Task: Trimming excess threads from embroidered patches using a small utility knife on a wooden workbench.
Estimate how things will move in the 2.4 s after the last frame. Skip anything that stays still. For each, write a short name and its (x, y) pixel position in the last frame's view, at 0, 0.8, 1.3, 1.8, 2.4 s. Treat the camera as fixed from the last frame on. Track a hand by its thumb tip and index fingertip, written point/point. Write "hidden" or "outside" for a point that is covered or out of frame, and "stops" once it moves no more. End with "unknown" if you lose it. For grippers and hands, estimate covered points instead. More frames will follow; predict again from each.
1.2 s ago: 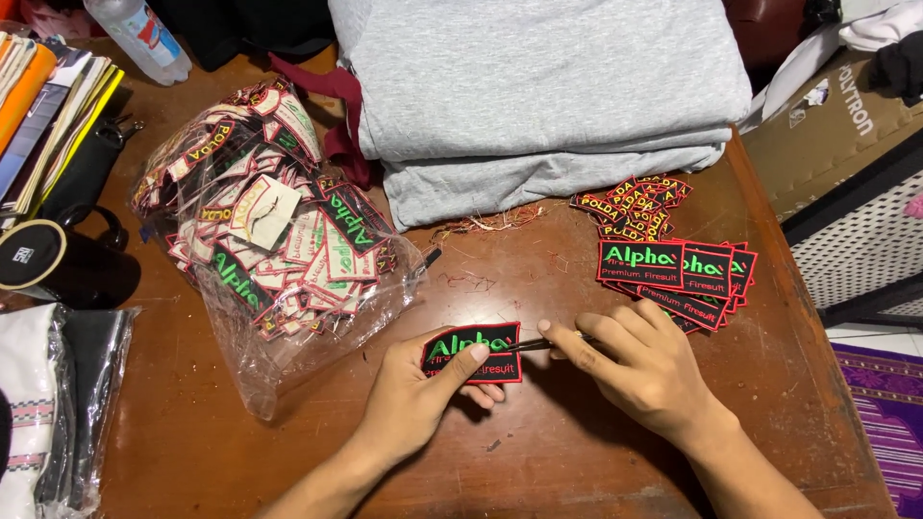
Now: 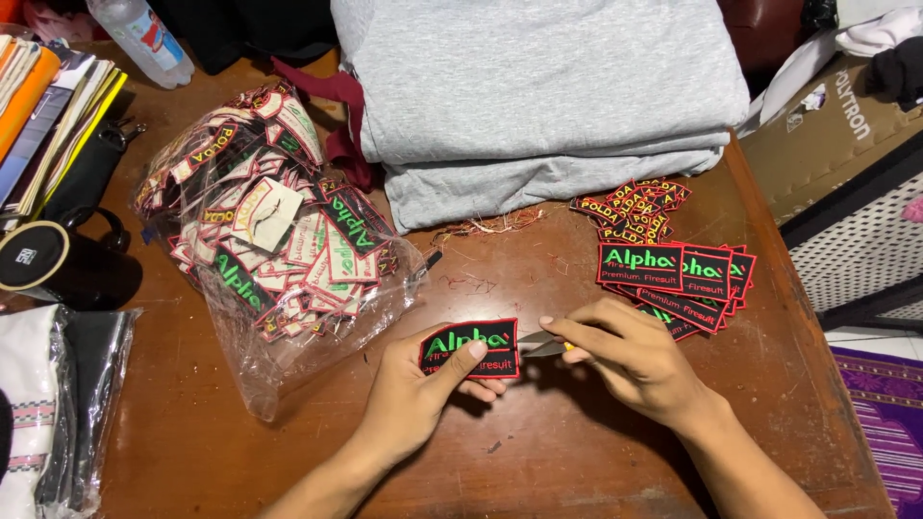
right hand: (568, 354)/(547, 322) (560, 359)/(545, 331) (555, 358)/(541, 331) (553, 357)/(542, 329) (560, 335)/(547, 314)

